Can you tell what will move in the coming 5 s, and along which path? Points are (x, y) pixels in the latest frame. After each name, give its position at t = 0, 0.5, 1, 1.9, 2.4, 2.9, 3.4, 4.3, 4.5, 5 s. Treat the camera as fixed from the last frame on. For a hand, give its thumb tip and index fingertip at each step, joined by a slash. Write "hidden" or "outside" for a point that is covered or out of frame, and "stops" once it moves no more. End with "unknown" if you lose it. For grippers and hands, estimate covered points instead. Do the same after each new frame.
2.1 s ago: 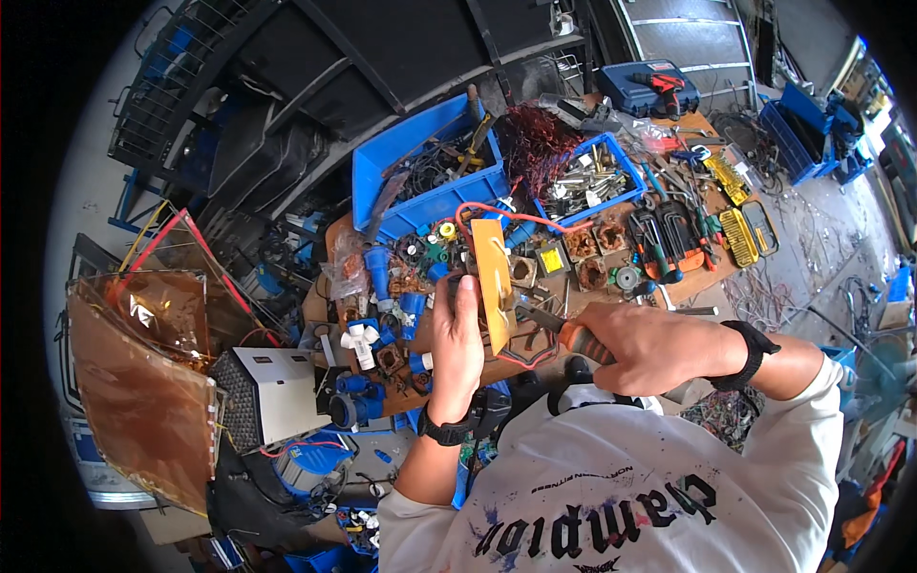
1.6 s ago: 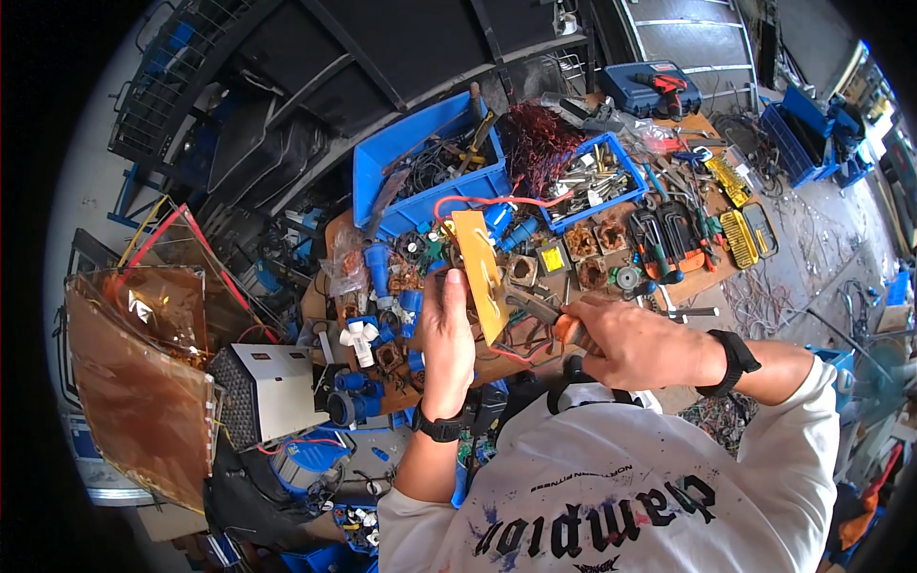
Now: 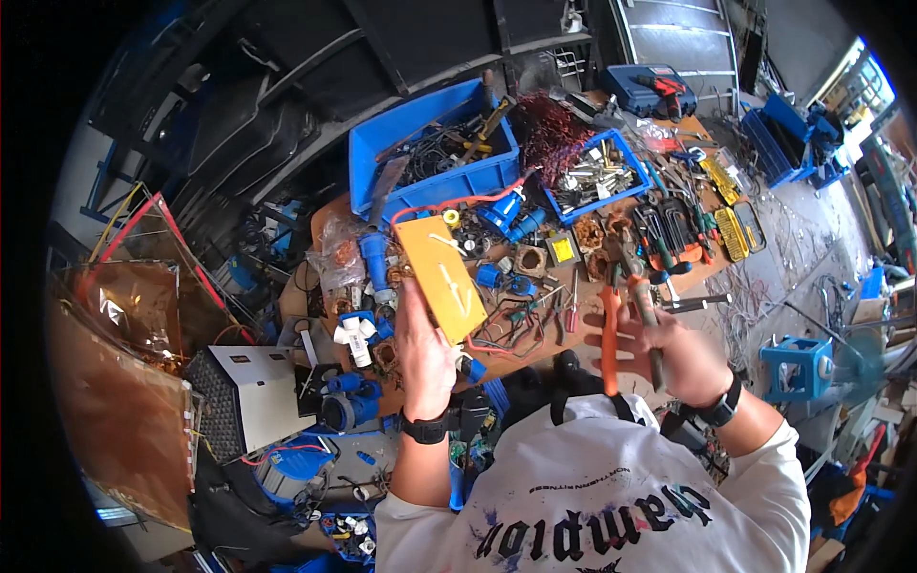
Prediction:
yellow circuit board with red wires: (441, 278) (432, 283) (441, 274) (469, 285) (486, 300) (485, 301) (475, 298) (466, 295) (463, 295) (454, 297)
large pliers with orange and grey handles: (625, 291) (563, 337) (551, 345) (546, 357) (556, 364) (558, 360) (551, 356) (550, 352) (551, 352) (570, 338)
left hand: (421, 292)/(424, 265) (394, 292)/(422, 275) (404, 281)/(429, 261) (430, 284)/(452, 272) (450, 294)/(462, 279) (450, 295)/(466, 283) (442, 295)/(460, 287) (433, 292)/(453, 288) (427, 294)/(451, 287) (414, 302)/(441, 277)
right hand: (631, 338)/(619, 313) (576, 400)/(556, 373) (579, 409)/(550, 382) (576, 422)/(561, 403) (599, 421)/(576, 407) (604, 410)/(583, 396) (590, 408)/(584, 384) (581, 397)/(559, 348) (578, 399)/(559, 352) (585, 400)/(554, 362)

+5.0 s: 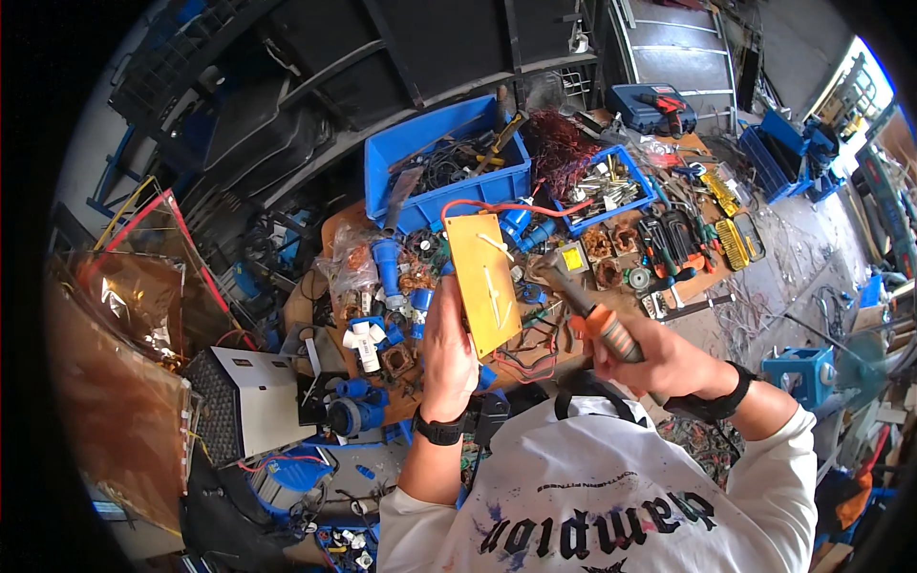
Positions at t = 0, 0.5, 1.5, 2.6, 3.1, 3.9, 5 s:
yellow circuit board with red wires: (483, 282) (475, 283) (474, 281) (509, 289) (515, 288) (524, 283) (475, 270)
large pliers with orange and grey handles: (595, 319) (601, 300) (608, 314) (575, 348) (579, 342) (585, 335) (596, 284)
left hand: (444, 285)/(470, 264) (446, 291)/(468, 272) (436, 285)/(464, 266) (467, 281)/(495, 281) (476, 279)/(507, 280) (495, 275)/(507, 279) (447, 282)/(466, 263)
right hand: (611, 378)/(579, 344) (618, 374)/(595, 331) (628, 379)/(597, 356) (617, 408)/(599, 408) (628, 399)/(622, 394) (630, 387)/(645, 382) (629, 355)/(597, 324)

